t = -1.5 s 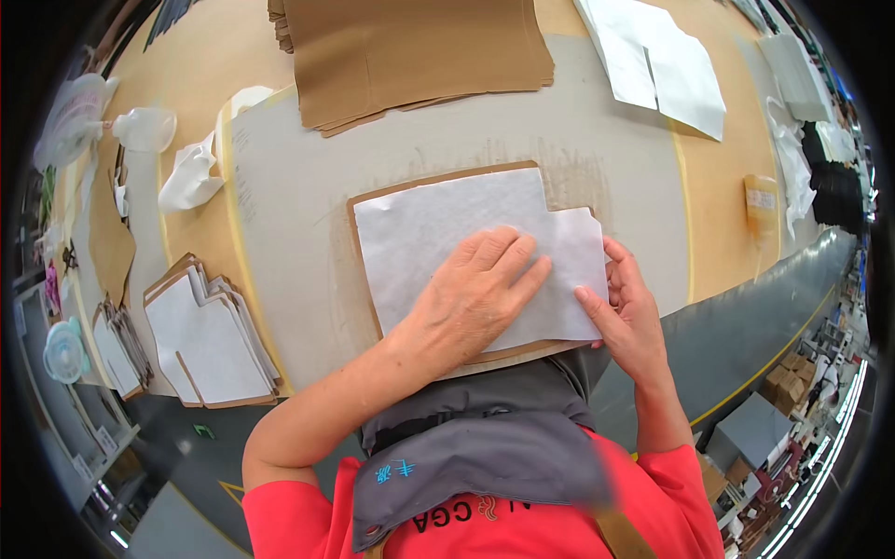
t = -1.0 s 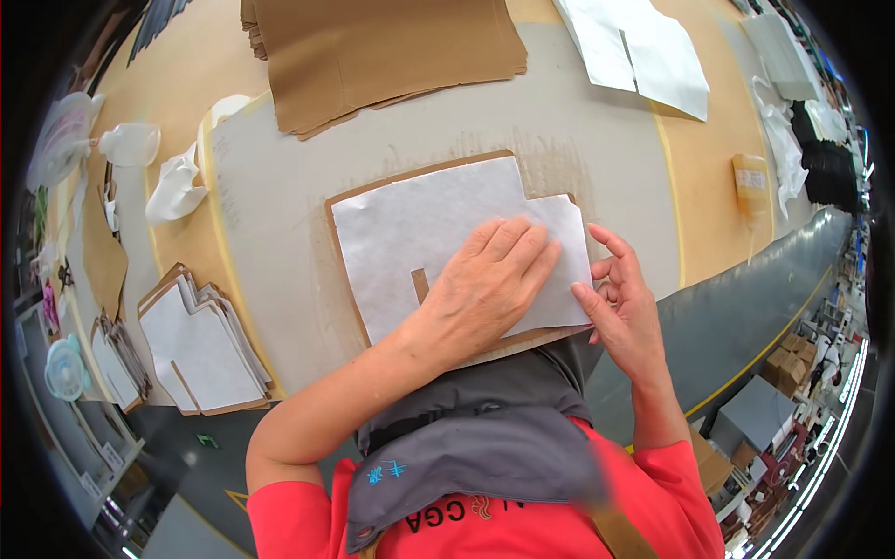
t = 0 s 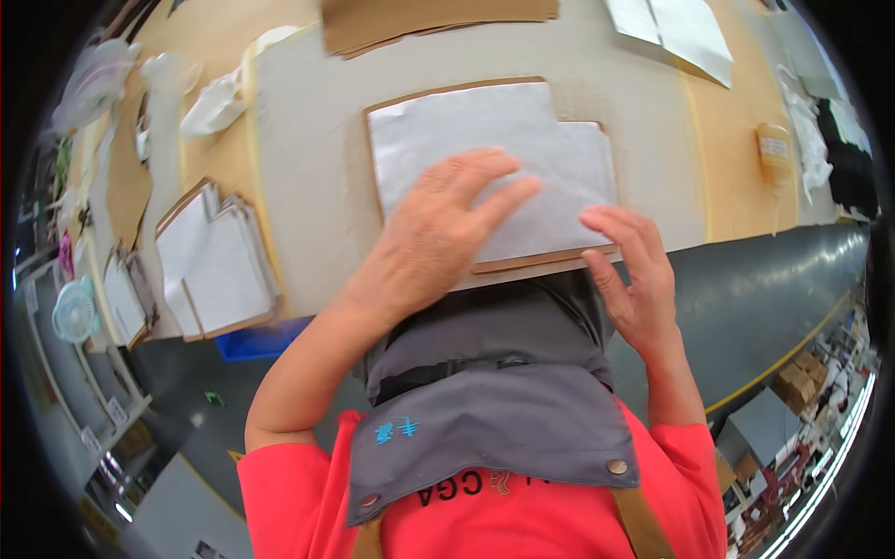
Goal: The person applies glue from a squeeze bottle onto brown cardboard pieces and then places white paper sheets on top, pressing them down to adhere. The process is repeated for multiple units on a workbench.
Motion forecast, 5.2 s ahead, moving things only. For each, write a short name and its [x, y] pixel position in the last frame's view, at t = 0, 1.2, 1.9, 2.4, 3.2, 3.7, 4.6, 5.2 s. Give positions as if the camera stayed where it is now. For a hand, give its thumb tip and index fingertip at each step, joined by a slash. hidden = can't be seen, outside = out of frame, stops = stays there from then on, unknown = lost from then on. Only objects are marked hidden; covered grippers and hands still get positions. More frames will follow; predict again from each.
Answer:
white notched paper sheet: [492, 161] [492, 161] [492, 161] [492, 161] [490, 159] [493, 154] [210, 261] [210, 261]
brown notched cardboard piece: [492, 166] [492, 166] [492, 166] [492, 166] [490, 165] [494, 160] [210, 264] [210, 264]
brown notched cardboard piece: [434, 11] [434, 11] [434, 11] [434, 11] [434, 11] [434, 11] [434, 11] outside
left hand: [481, 217]/[529, 188] [406, 270]/[444, 234] [443, 157]/[421, 101] [405, 245]/[359, 186] [617, 351]/[653, 307] [513, 241]/[503, 173] [175, 297]/[148, 288] [229, 165]/[216, 137]
right hand: [587, 251]/[590, 214] [492, 284]/[491, 215] [465, 173]/[491, 89] [587, 217]/[629, 149] [518, 100]/[522, 66] [539, 103]/[551, 84] [236, 150]/[242, 124] [399, 34]/[394, 33]

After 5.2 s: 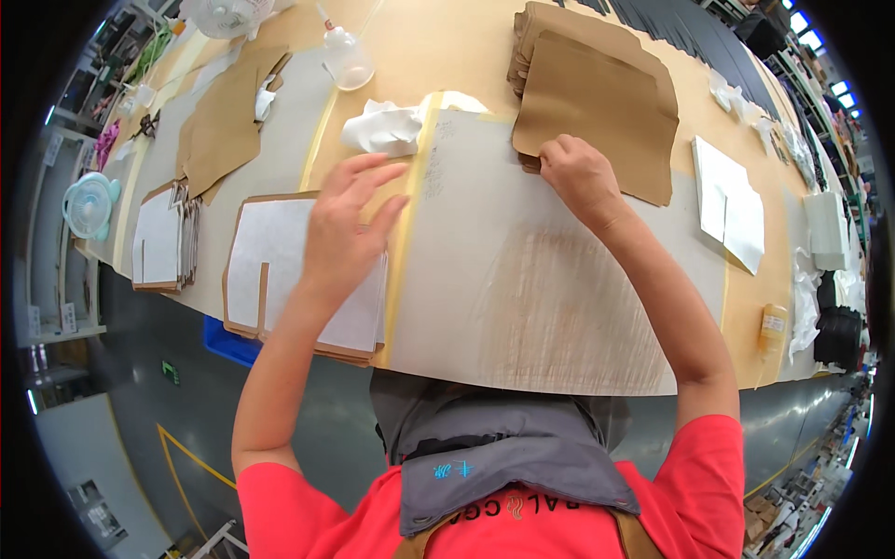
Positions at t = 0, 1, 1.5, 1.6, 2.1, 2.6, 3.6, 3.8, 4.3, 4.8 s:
brown notched cardboard piece: [597, 115] [604, 262] [579, 311] stops
amber glue squeeze bottle: [772, 328] [772, 328] [772, 328] [772, 328] [781, 322] [729, 314] [621, 305] [642, 313] [682, 325] [710, 319]
left hand: [398, 200]/[398, 166] [565, 259]/[562, 214] [514, 288]/[521, 239] [526, 293]/[536, 246] [593, 346]/[610, 295] [518, 322]/[522, 293] [519, 324]/[523, 296] [518, 322]/[523, 296] [509, 321]/[516, 296] [502, 320]/[513, 296]
right hand: [556, 162]/[554, 160] [691, 277]/[680, 263] [653, 322]/[682, 294] [689, 314]/[722, 291] [780, 311]/[779, 308] [749, 343]/[732, 299] [580, 351]/[634, 271] [601, 353]/[656, 281] [638, 352]/[700, 308] [694, 332]/[729, 296]

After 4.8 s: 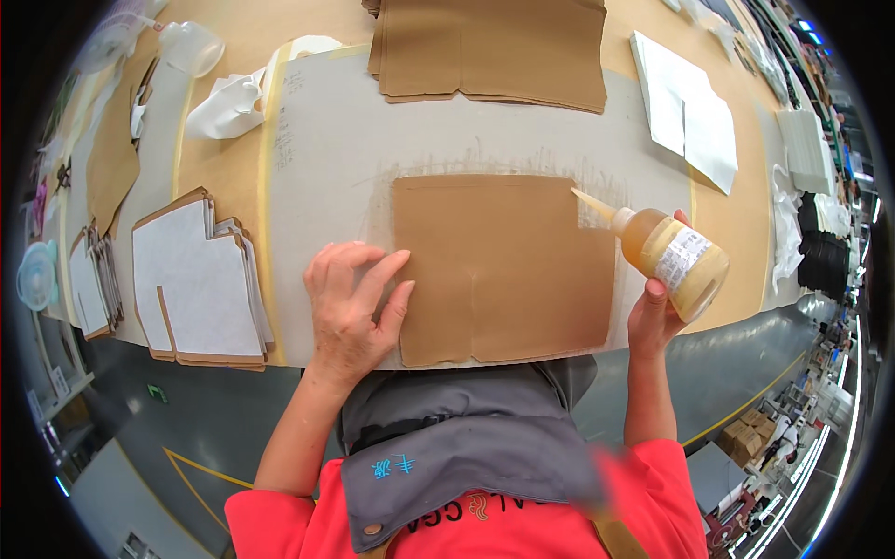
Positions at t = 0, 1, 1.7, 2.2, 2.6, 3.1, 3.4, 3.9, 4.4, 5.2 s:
amber glue squeeze bottle: [673, 260] [694, 307] [682, 377] [675, 386] [644, 386] [602, 387] [657, 358] [568, 347] [606, 336] [660, 376]
left hand: [398, 286]/[401, 258] [393, 280]/[395, 250] [393, 271]/[388, 240] [393, 270]/[391, 238] [397, 273]/[393, 239] [403, 269]/[398, 236] [384, 270]/[403, 254] [386, 279]/[405, 265] [378, 276]/[405, 261] [367, 270]/[396, 256]
right hand: [650, 280]/[697, 225] [677, 323]/[717, 279] [667, 393]/[706, 345] [677, 401]/[687, 363] [653, 398]/[651, 355] [613, 399]/[619, 341] [666, 387]/[674, 300] [533, 385]/[609, 279] [596, 363]/[646, 275] [656, 411]/[686, 330]

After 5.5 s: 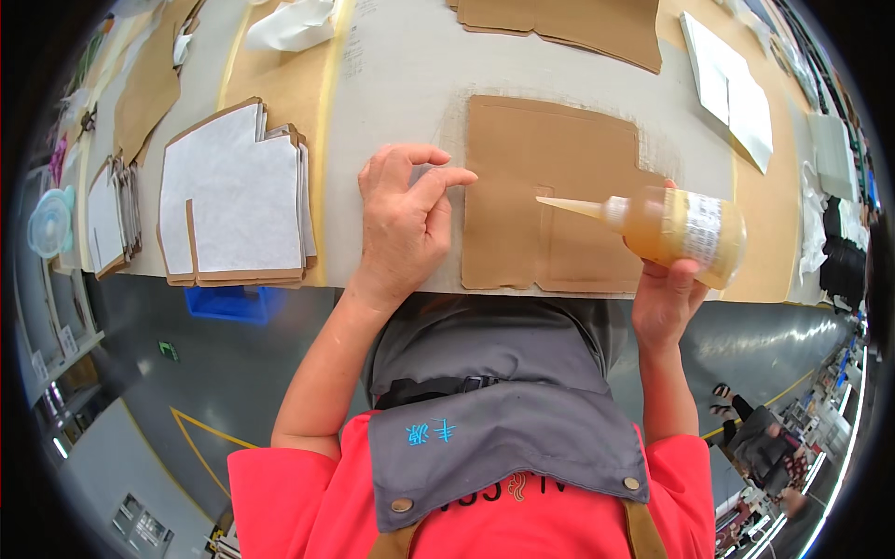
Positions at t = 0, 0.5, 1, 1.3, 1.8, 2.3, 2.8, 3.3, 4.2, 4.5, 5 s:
amber glue squeeze bottle: [682, 232] [667, 251] [651, 296] [614, 283] [639, 102] [631, 143] [622, 232] [681, 268] [775, 251] stops
white notched paper sheet: [730, 91] [730, 91] [730, 91] [730, 91] [730, 91] [730, 91] [730, 91] [730, 91] [728, 91] [747, 89] [779, 148]
right hand: [694, 266]/[701, 197] [669, 286]/[690, 212] [641, 339]/[664, 247] [608, 331]/[627, 232] [657, 114]/[633, 83] [645, 160]/[628, 121] [626, 267]/[628, 185] [707, 306]/[683, 226] [716, 106]/[722, 93] [775, 121]/[773, 115] [802, 187]/[788, 166]

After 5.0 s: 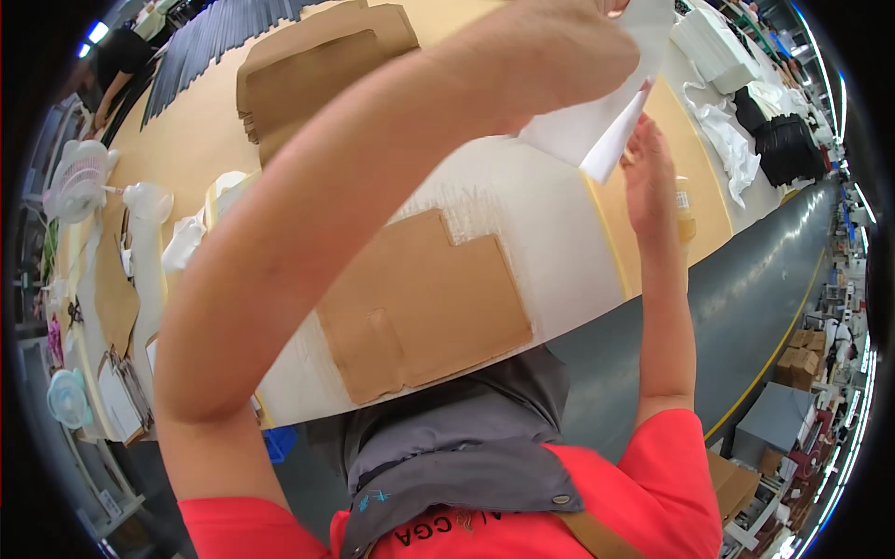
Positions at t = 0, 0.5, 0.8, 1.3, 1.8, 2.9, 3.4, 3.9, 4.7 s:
white notched paper sheet: [608, 105] [376, 298] [403, 333] [406, 303] stops
left hand: [633, 43]/[653, 24] [290, 330]/[285, 267] [342, 351]/[330, 308] [341, 315]/[331, 277] [344, 312]/[336, 276] [358, 326]/[340, 291] [356, 324]/[332, 287] [357, 327]/[333, 289] [359, 357]/[334, 308]
right hand: [652, 123]/[633, 111] [524, 280]/[515, 256] [506, 317]/[505, 290] [505, 297]/[509, 270] stops

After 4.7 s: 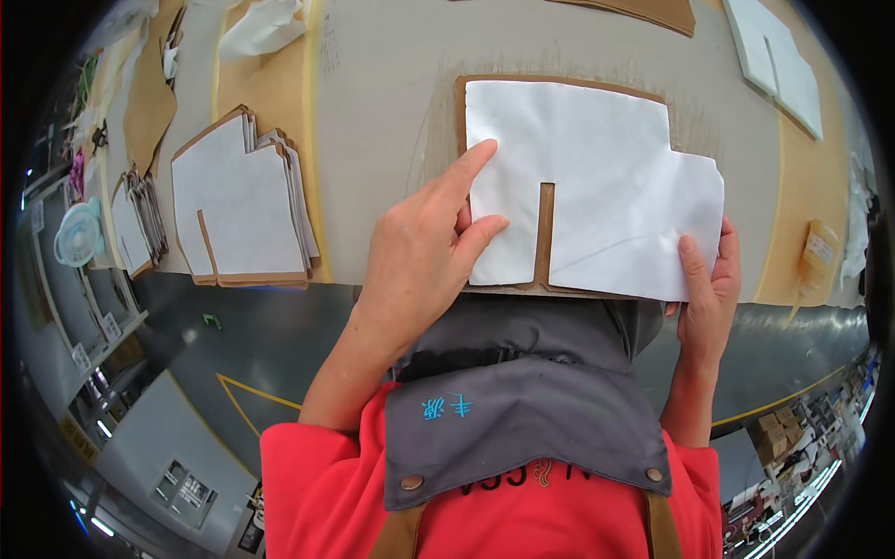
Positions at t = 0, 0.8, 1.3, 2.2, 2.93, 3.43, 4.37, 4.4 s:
white notched paper sheet: [587, 189] [585, 185] [579, 187] [567, 178] [581, 184] [581, 184] [586, 176] [586, 176]
left hand: [495, 223]/[487, 148] [554, 231]/[579, 185] [575, 247]/[595, 218] [645, 238]/[679, 211] [603, 171]/[627, 112] [485, 135]/[435, 68] [451, 161]/[414, 101] [450, 162]/[416, 103]
right hand: [688, 234]/[695, 206] [683, 239]/[707, 209] [681, 242]/[704, 211] [689, 242]/[717, 213] [614, 257]/[654, 178] [644, 182]/[702, 134] [540, 98]/[543, 95] [543, 98]/[544, 96]

